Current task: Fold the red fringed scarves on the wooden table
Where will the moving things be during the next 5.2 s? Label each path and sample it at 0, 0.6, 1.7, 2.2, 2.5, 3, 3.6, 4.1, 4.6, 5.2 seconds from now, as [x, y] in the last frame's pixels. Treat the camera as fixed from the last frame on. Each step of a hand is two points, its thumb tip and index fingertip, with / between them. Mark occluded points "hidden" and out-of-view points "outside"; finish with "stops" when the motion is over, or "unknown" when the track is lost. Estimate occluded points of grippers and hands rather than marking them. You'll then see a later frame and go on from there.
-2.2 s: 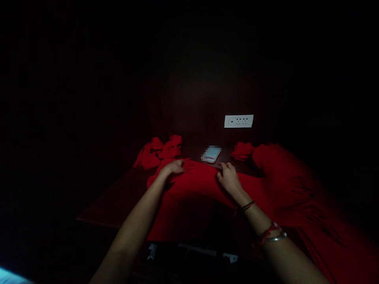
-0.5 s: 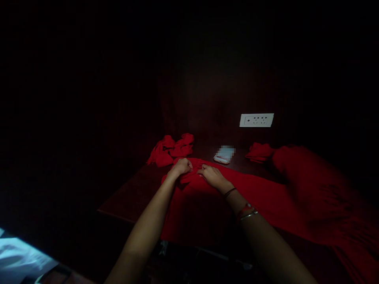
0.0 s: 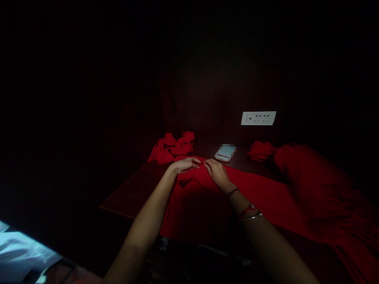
left hand: [197, 168]/[201, 165] [197, 165]/[201, 165] [211, 169]/[200, 154] [201, 172]/[196, 157] [194, 169]/[197, 166] [207, 160]/[206, 161] [207, 163]/[202, 150] [206, 169]/[208, 153] [220, 175]/[216, 170] [212, 171]/[215, 165]
right hand: [206, 165]/[204, 165] [207, 164]/[204, 164] [216, 162]/[212, 157] [214, 166]/[210, 166] [211, 171]/[209, 171] [216, 160]/[213, 161] [220, 166]/[218, 165] [248, 178]/[242, 179] [234, 175]/[233, 180] [225, 179]/[222, 176]

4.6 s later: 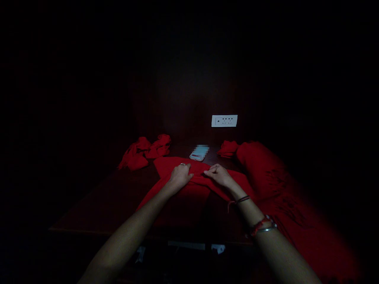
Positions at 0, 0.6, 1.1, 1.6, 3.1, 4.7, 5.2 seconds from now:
red fringed scarf: [195, 192] [195, 192] [196, 192] [204, 192] [235, 187] [231, 188] [215, 186]
left hand: [193, 174]/[190, 169] [185, 170]/[188, 165] [183, 169]/[188, 162] [190, 167]/[191, 164] [181, 168]/[188, 164] [178, 168]/[181, 164] [176, 175]/[181, 165]
right hand: [205, 172]/[204, 176] [197, 176]/[194, 175] [195, 172]/[194, 174] [228, 165]/[227, 167] [299, 167]/[291, 161] [284, 182]/[275, 178] [227, 180]/[224, 183]

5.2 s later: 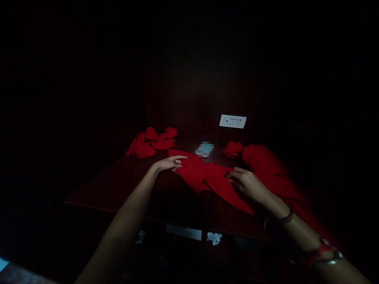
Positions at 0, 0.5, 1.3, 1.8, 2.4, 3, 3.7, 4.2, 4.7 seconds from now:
red fringed scarf: [219, 181] [219, 184] [219, 178] [215, 177] [216, 181] [215, 179] [215, 180] [212, 181] [211, 181]
right hand: [232, 178]/[228, 179] [238, 179]/[234, 180] [251, 203]/[241, 202] [222, 178]/[222, 180] [233, 175]/[230, 178] [228, 183]/[226, 177] [237, 199]/[230, 197] [198, 182]/[200, 168] [200, 163]/[200, 156]

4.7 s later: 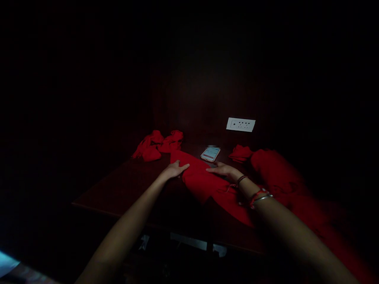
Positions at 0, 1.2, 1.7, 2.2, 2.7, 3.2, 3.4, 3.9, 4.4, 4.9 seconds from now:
left hand: [189, 165]/[182, 162] [189, 166]/[190, 156] [186, 180]/[192, 161] [192, 165]/[194, 157] [188, 169]/[189, 165] [195, 167]/[193, 160] [190, 157]/[186, 154] [188, 165]/[190, 162] [191, 169]/[194, 168] [194, 169]/[193, 167]
right hand: [207, 168]/[206, 161] [221, 185]/[218, 188] [217, 193]/[215, 192] [205, 193]/[204, 178] [218, 178]/[220, 170] unknown

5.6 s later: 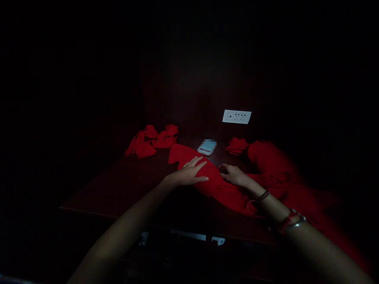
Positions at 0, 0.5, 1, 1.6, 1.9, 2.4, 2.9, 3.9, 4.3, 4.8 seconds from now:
red fringed scarf: [218, 185] [220, 178] [217, 176] [223, 179] [224, 184] [217, 180] [211, 209] [206, 191] [209, 191] [206, 193]
left hand: [205, 178]/[204, 163] [203, 186]/[207, 172] [177, 164]/[188, 160] [189, 167]/[199, 163] [201, 176]/[203, 170] [212, 189]/[213, 179] [187, 190]/[190, 190] [201, 167]/[198, 160] [193, 157]/[193, 155] [193, 154]/[195, 151]
right hand: [219, 173]/[217, 170] [229, 170]/[226, 163] [223, 191]/[219, 185] [256, 211]/[251, 203] [233, 199]/[227, 187] [222, 172]/[225, 170] [216, 189]/[214, 194] [215, 157]/[221, 150] [219, 154]/[222, 148] [218, 164]/[217, 156]

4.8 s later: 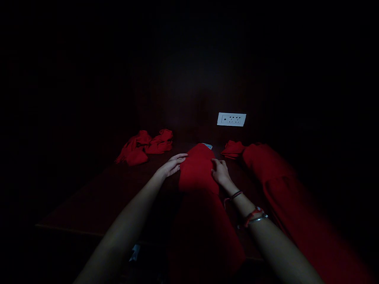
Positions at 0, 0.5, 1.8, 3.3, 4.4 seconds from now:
red fringed scarf: [200, 201] [198, 204] [196, 198] [197, 213] [189, 209]
left hand: [186, 160]/[188, 156] [184, 161]/[187, 153] [178, 166]/[185, 158] [187, 190]/[188, 175] [178, 191]/[180, 185]
right hand: [213, 169]/[211, 160] [210, 166]/[210, 160] [182, 195]/[181, 197] [207, 204]/[209, 190] [214, 214]/[203, 209]

